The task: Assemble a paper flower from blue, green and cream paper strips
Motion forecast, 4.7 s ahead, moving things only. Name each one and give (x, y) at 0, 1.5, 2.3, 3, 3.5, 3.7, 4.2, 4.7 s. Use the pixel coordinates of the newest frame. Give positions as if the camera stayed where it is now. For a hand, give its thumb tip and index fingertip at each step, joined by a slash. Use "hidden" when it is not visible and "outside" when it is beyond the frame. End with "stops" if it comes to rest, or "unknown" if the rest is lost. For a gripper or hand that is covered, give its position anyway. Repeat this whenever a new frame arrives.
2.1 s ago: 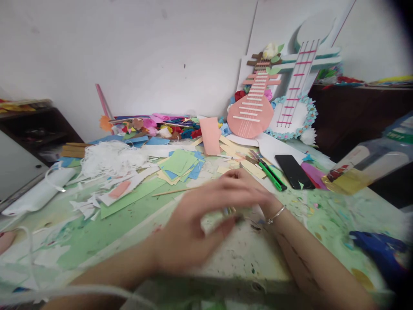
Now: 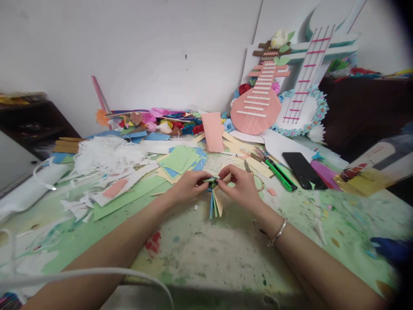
left hand: (207, 184)/(216, 181) (210, 183)/(214, 184) (212, 189)/(211, 191) (212, 186)/(215, 185) (210, 186)/(213, 185) (211, 186)/(213, 186) stops
right hand: (221, 182)/(219, 179) (223, 183)/(221, 187) (217, 190)/(213, 188) (218, 187)/(215, 183) (221, 184)/(216, 191) (220, 188)/(213, 188) (220, 189)/(215, 195) (221, 186)/(221, 194)

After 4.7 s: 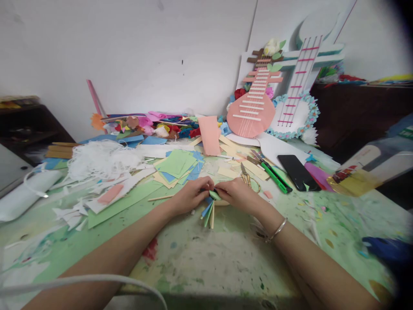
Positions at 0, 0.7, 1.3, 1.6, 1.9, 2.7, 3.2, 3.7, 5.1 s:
multicolored folded paper flower: (212, 201) (210, 199) (208, 197) (212, 200) (210, 199) (212, 192) (205, 197) (213, 195) (214, 198)
left hand: (208, 193)/(213, 192) (209, 192)/(208, 191) (206, 188)/(205, 182) (211, 189)/(208, 180) (212, 190)/(213, 172) (209, 190)/(205, 191) (207, 183)/(208, 180) (212, 189)/(214, 183) (218, 198)/(213, 189)
right hand: (218, 190)/(218, 198) (220, 193)/(209, 189) (216, 196)/(210, 181) (215, 184)/(210, 184) (212, 191)/(209, 190) (218, 198)/(206, 184) (210, 194)/(205, 190) (212, 189)/(213, 190) (217, 191)/(218, 189)

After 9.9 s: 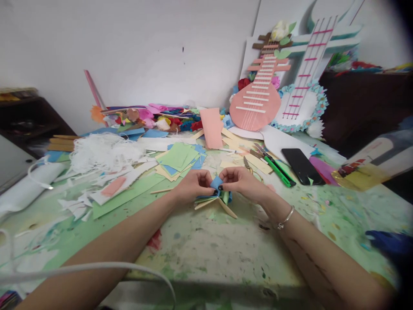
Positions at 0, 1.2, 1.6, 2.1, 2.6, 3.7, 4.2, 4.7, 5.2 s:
thin wooden stick: (163, 190) (163, 190) (163, 190) (163, 190) (163, 190) (194, 156) (219, 175) (219, 176) (215, 175)
left hand: (217, 193)/(210, 188) (217, 193)/(210, 188) (216, 187)/(208, 187) (215, 186)/(209, 188) (217, 185)/(213, 185) (183, 164)/(185, 168) (214, 176)/(212, 178) (214, 177)/(218, 180) (221, 172)/(217, 177)
right hand: (220, 188)/(220, 184) (221, 188)/(220, 183) (221, 185)/(220, 185) (222, 185)/(218, 185) (223, 184)/(217, 185) (236, 161)/(230, 158) (227, 178)/(217, 176) (225, 179)/(214, 179) (224, 176)/(218, 176)

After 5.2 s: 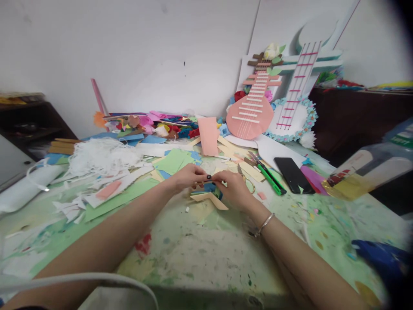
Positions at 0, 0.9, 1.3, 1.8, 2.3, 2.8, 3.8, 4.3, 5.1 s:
multicolored folded paper flower: (210, 192) (210, 194) (208, 194) (210, 190) (207, 192) (207, 195) (207, 199) (207, 200) (209, 196)
thin wooden stick: (205, 181) (196, 184) hidden hidden hidden hidden hidden hidden (205, 182)
left hand: (213, 178)/(209, 183) (210, 184)/(208, 183) (206, 183)/(204, 190) (207, 181)/(206, 184) (202, 184)/(203, 184) (205, 188)/(210, 190) (202, 193)/(206, 192) (203, 193)/(206, 192) (205, 188)/(208, 181)
right hand: (216, 182)/(211, 182) (216, 183)/(214, 183) (216, 182)/(215, 184) (221, 182)/(216, 184) (216, 184)/(213, 189) (217, 186)/(217, 196) (216, 191)/(214, 196) (214, 194)/(213, 195) (217, 189)/(214, 190)

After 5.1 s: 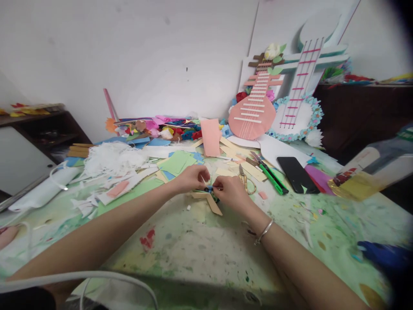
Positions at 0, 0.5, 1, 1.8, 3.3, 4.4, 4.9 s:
multicolored folded paper flower: (209, 195) (201, 187) (195, 193) (203, 197) (205, 204) (206, 200) (206, 204)
thin wooden stick: (204, 182) (184, 185) (180, 191) (211, 167) (208, 169) (191, 185) (193, 184)
left hand: (206, 187)/(208, 181) (188, 174)/(201, 173) (197, 182)/(200, 183) (204, 187)/(207, 184) (203, 197)/(198, 193) (205, 192)/(210, 187) (204, 194)/(208, 188)
right hand: (217, 189)/(214, 190) (215, 186)/(209, 183) (207, 188)/(200, 183) (206, 188)/(207, 182) (207, 195)/(212, 193) (215, 183)/(208, 182) (215, 185)/(206, 183)

